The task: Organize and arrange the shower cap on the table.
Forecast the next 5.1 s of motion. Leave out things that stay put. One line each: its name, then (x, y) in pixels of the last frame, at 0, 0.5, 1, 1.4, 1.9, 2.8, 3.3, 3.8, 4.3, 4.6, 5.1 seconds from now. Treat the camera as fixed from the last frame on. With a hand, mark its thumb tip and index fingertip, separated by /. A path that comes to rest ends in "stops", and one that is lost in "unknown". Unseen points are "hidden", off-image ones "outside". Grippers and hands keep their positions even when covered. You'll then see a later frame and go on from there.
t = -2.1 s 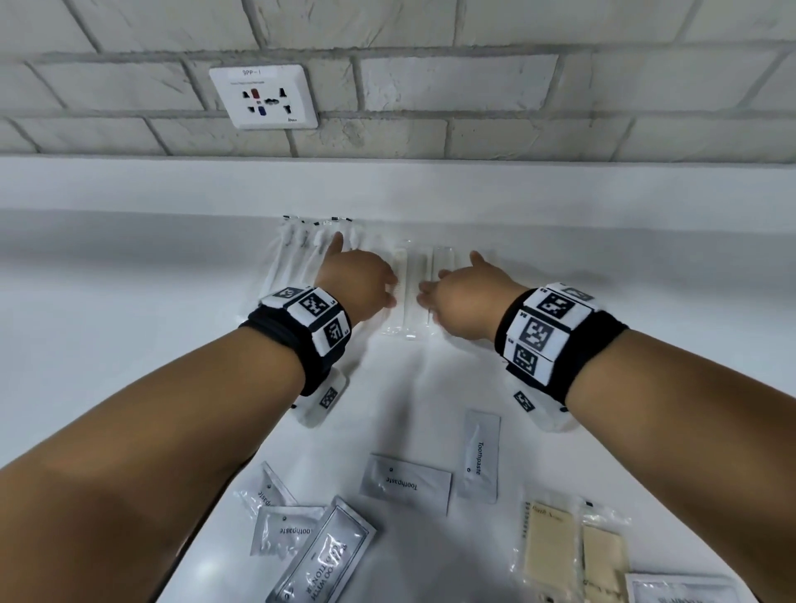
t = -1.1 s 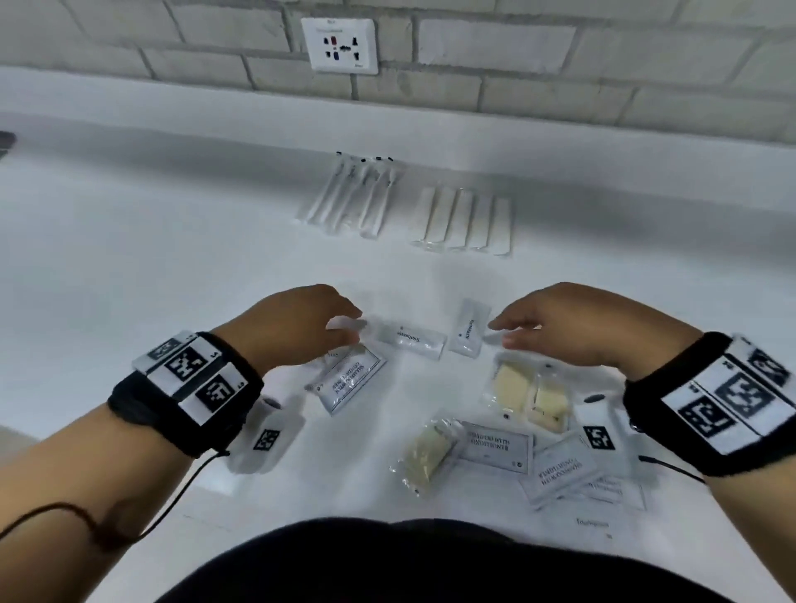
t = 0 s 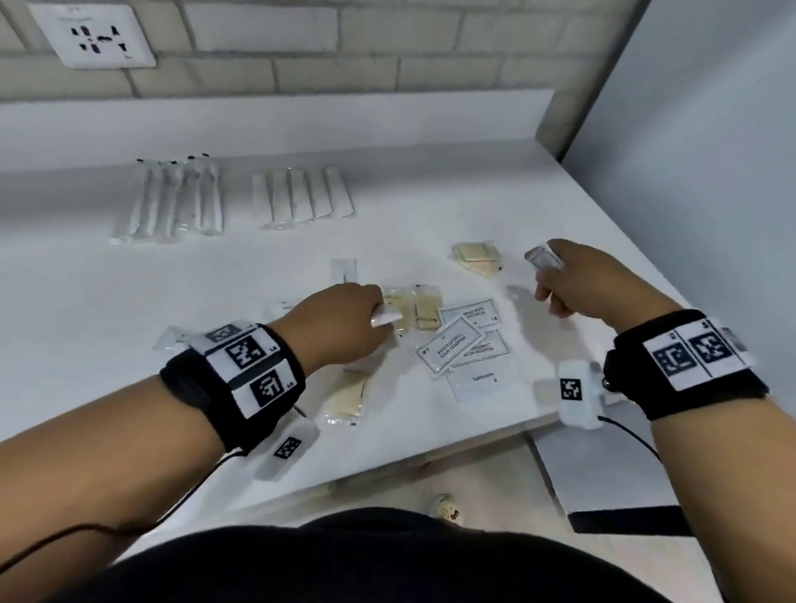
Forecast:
white bordered sachets, bunch: (387, 316) (380, 300) (373, 284) (465, 319) (457, 207) (409, 177) (425, 182) (422, 183) (406, 190) (401, 201) (397, 191)
white bordered sachet: (542, 259) (474, 301) (511, 261) (485, 281) (558, 216) (483, 176) (471, 160) (496, 142) (483, 132) (482, 172) (478, 157)
white bordered sachet: (449, 344) (449, 344) (449, 344) (517, 297) hidden hidden hidden hidden hidden hidden hidden
white bordered sachet: (480, 349) (480, 349) (480, 349) (497, 345) hidden hidden hidden hidden hidden hidden hidden
left hand: (392, 316)/(373, 315) (447, 338)/(430, 306) (400, 299)/(389, 293) (490, 342)/(465, 308) (489, 214)/(471, 217) (438, 175)/(435, 173) (470, 181)/(458, 180) (448, 178)/(450, 172) (393, 135)/(433, 150) (409, 169)/(416, 166) (419, 213)/(421, 180)
right hand: (545, 273)/(529, 266) (480, 325)/(471, 301) (504, 280)/(522, 277) (490, 303)/(497, 283) (543, 209)/(522, 214) (498, 150)/(484, 154) (458, 140)/(453, 138) (489, 119)/(472, 115) (481, 105)/(470, 107) (483, 139)/(475, 148) (471, 132)/(466, 129)

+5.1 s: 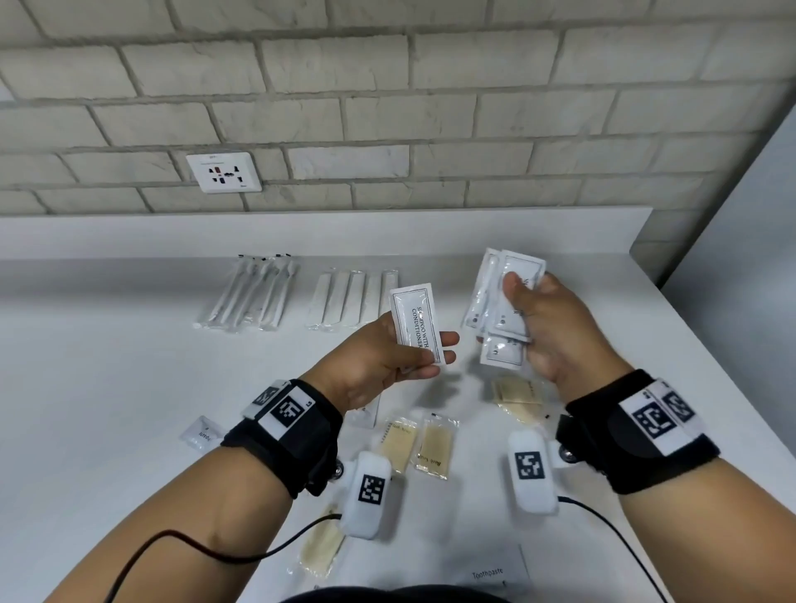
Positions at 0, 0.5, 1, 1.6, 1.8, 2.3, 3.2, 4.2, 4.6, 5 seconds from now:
white bordered sachets, bunch: (418, 326) (448, 311) (430, 327) (433, 348) (417, 305) (444, 333) (439, 350) (442, 267) (443, 260) (440, 255)
white bordered sachet: (506, 305) (465, 304) hidden hidden hidden hidden hidden hidden hidden hidden
left hand: (430, 357)/(440, 320) (433, 281)/(463, 290) (455, 325)/(465, 323) (454, 321)/(466, 317) (433, 293)/(418, 265) (439, 314)/(405, 267) (422, 360)/(430, 339) (431, 274)/(436, 253) (428, 257)/(439, 243) (441, 256)/(429, 230)
right hand: (501, 277)/(495, 274) (453, 271)/(445, 276) (423, 378)/(413, 248) (414, 402)/(394, 279) (433, 304)/(426, 294) (445, 334)/(442, 326) (450, 373)/(445, 336) (454, 273)/(446, 253) (454, 264)/(447, 248) (457, 274)/(463, 233)

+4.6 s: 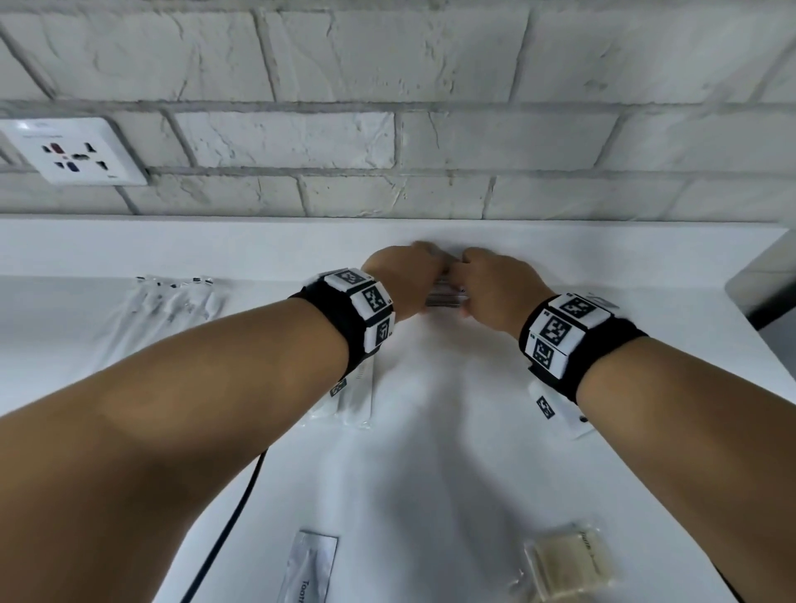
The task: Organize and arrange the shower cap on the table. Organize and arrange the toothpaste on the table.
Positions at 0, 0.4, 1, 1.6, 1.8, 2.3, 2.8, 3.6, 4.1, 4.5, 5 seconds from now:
white toothpaste sachets, bunch: hidden hidden outside outside outside outside outside outside (119, 601) outside outside
left hand: (423, 294)/(441, 269) (445, 308)/(426, 257) outside/(212, 588) outside outside outside outside outside outside outside outside
right hand: (463, 308)/(452, 279) (468, 332)/(480, 260) outside/(286, 553) outside/(327, 601) outside outside outside outside outside outside outside/(563, 527)

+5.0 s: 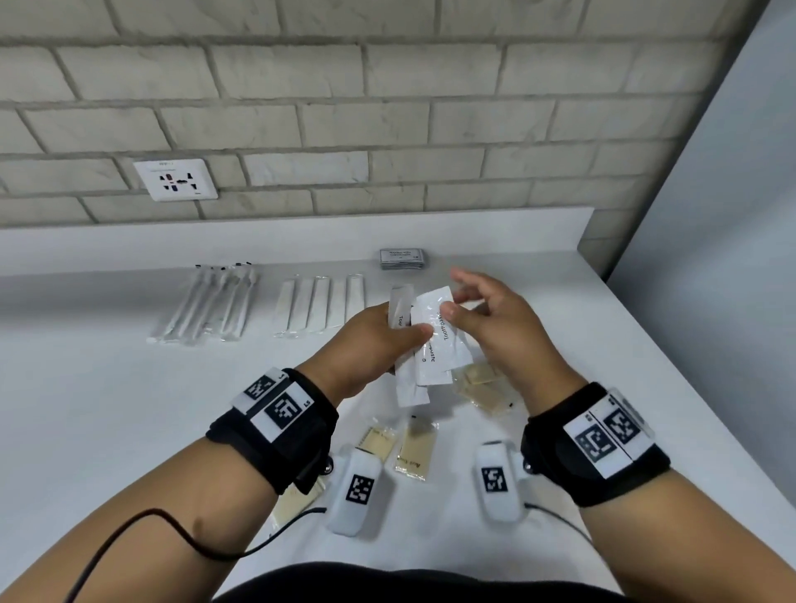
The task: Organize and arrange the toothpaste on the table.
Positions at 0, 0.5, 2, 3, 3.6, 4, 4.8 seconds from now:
white toothpaste sachets, bunch: (413, 348) (400, 339) (368, 304) (374, 316) (373, 326) (388, 319) (397, 358)
white toothpaste sachet: (442, 326) (461, 309) (420, 352) (467, 294) (455, 304) hidden hidden
left hand: (435, 324)/(434, 326) (406, 317)/(411, 315) (399, 326)/(398, 323) (391, 324)/(409, 303) (385, 308)/(409, 314) (413, 316)/(427, 317) (417, 342)/(430, 326)
right hand: (442, 306)/(444, 274) (483, 311)/(501, 305) (457, 344)/(455, 357) (455, 304)/(460, 278) (440, 308)/(432, 295) (386, 339)/(393, 284) (383, 402)/(363, 301)

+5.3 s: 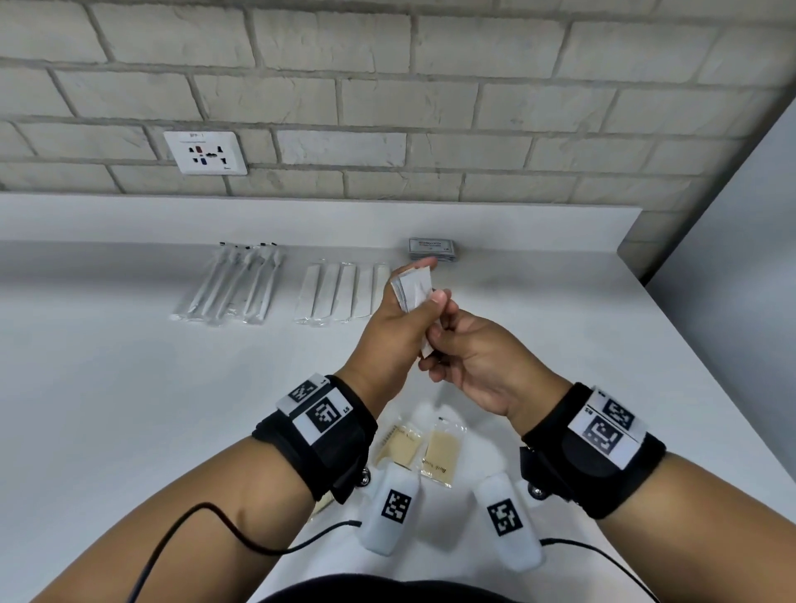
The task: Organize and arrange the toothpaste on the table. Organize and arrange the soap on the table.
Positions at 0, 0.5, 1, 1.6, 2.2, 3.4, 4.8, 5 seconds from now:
white toothpaste sachets, bunch: (417, 302) (423, 369) (438, 379) (430, 380) (447, 312) (433, 272) stops
wrapped yellow soap: (400, 445) (400, 445) (400, 445) (400, 445) (400, 445) (400, 445) (370, 469) (365, 433)
pair of wrapped yellow soaps: (512, 394) (512, 394) (512, 394) (512, 394) (512, 394) (512, 394) (485, 400) (464, 406)
left hand: (442, 292)/(436, 261) (412, 370)/(407, 358) (420, 389)/(425, 353) (413, 385)/(412, 365) (432, 313)/(432, 302) (444, 335)/(440, 317) (406, 470)/(368, 459) (386, 443)/(355, 425)
right hand: (426, 327)/(418, 325) (441, 368)/(437, 369) (444, 376)/(456, 381) (445, 388)/(446, 376) (459, 318)/(459, 307) (485, 327)/(490, 322) (507, 421)/(503, 393) (479, 425)/(480, 398)

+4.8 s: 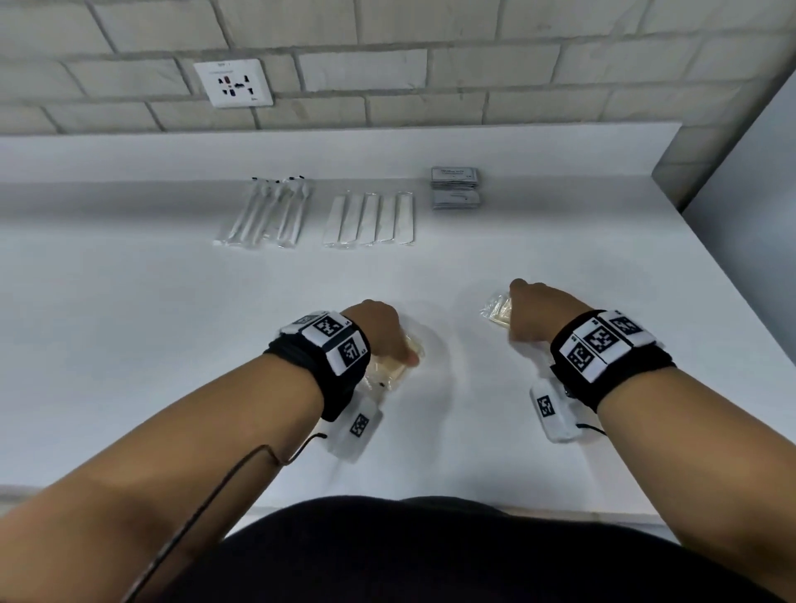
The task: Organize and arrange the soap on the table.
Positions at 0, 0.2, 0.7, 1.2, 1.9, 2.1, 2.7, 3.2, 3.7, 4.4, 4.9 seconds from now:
wrapped yellow soap: (392, 361) (388, 330) (235, 314) (283, 280) (504, 261) (542, 258) (512, 239) (517, 227) (516, 204) (519, 230) (510, 235)
wrapped yellow soap: hidden hidden (322, 396) (360, 287) (544, 276) (577, 298) (585, 250) (565, 238) (561, 229) (548, 244) (540, 240)
pair of wrapped yellow soaps: (500, 310) (480, 314) (313, 392) (350, 284) hidden hidden hidden hidden hidden hidden hidden
left hand: (424, 363)/(390, 353) (406, 338)/(378, 323) (262, 310)/(247, 318) (299, 275)/(315, 279) (546, 275)/(530, 251) (582, 278)/(570, 256) (543, 241)/(532, 229) (554, 234)/(541, 221) (558, 221)/(538, 202) (561, 249)/(539, 226) (550, 247)/(526, 229)
right hand: (520, 325)/(518, 303) (493, 328)/(496, 307) (328, 407)/(316, 367) (356, 274)/(347, 279) (559, 268)/(565, 264) (583, 258)/(583, 260) (607, 219)/(614, 225) (585, 213)/(612, 216) (571, 208)/(579, 211) (561, 229)/(573, 217) (553, 242)/(566, 243)

